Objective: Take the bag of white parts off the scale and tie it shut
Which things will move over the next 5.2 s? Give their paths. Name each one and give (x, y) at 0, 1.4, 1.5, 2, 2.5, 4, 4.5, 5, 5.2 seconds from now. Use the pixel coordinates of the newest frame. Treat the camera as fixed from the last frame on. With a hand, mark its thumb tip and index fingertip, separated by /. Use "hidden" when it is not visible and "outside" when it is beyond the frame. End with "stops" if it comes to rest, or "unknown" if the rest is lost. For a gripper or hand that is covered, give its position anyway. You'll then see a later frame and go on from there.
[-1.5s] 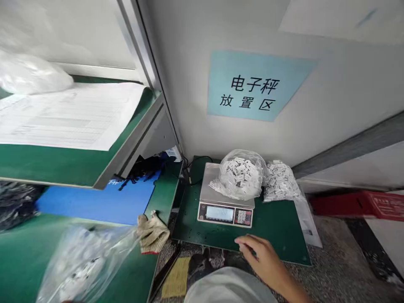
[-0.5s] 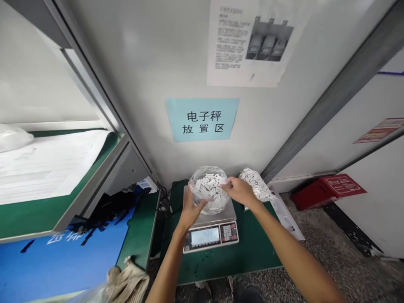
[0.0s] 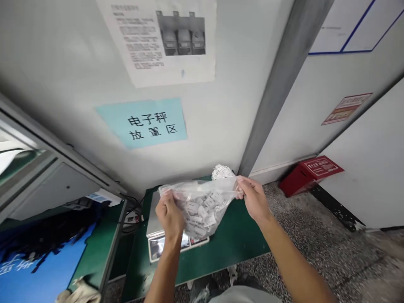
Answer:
clear plastic bag of white parts: (202, 208) (240, 226) (240, 226) (242, 227) (244, 228) (245, 234) (247, 238) (249, 241) (249, 241)
right hand: (235, 180)/(235, 194) (256, 195)/(247, 197) (257, 197)/(248, 200) (255, 196)/(246, 199) (248, 200)/(245, 207) (238, 205)/(238, 206) unknown

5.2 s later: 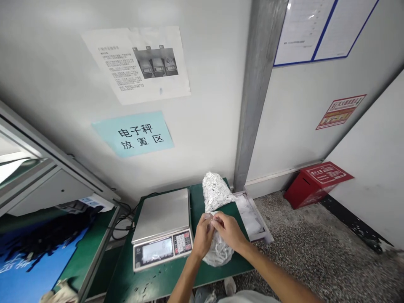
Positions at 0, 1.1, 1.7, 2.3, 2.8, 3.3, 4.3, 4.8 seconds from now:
left hand: (216, 222)/(217, 221) (209, 226)/(210, 227) (207, 237)/(206, 238) (212, 237)/(214, 251) (209, 236)/(208, 252) (204, 255)/(197, 267) (210, 233)/(211, 228) (212, 237)/(218, 242)
right hand: (213, 221)/(214, 223) (206, 225)/(207, 225) (202, 226)/(205, 229) (203, 223)/(207, 226) (205, 224)/(210, 226) (211, 226)/(216, 227) (213, 232)/(214, 234) (209, 225)/(211, 229)

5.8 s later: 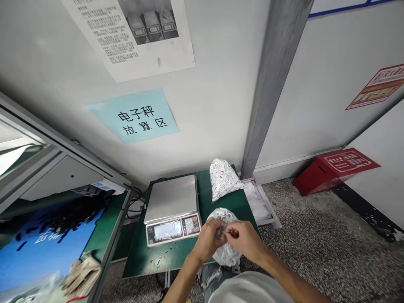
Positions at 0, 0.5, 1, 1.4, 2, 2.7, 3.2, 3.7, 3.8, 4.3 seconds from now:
left hand: (220, 237)/(226, 232) (222, 231)/(228, 230) (215, 233)/(217, 223) (214, 230)/(214, 227) (216, 230)/(218, 227) (216, 229)/(217, 232) (219, 235)/(219, 241) (220, 232)/(221, 240) (220, 232)/(221, 240) (217, 229)/(215, 237)
right hand: (224, 232)/(230, 238) (229, 230)/(226, 233) (220, 230)/(217, 227) (218, 230)/(216, 222) (220, 226)/(218, 220) (217, 224)/(218, 229) (219, 224)/(220, 228) (224, 224)/(223, 231) (224, 225)/(223, 230) (227, 228)/(232, 236)

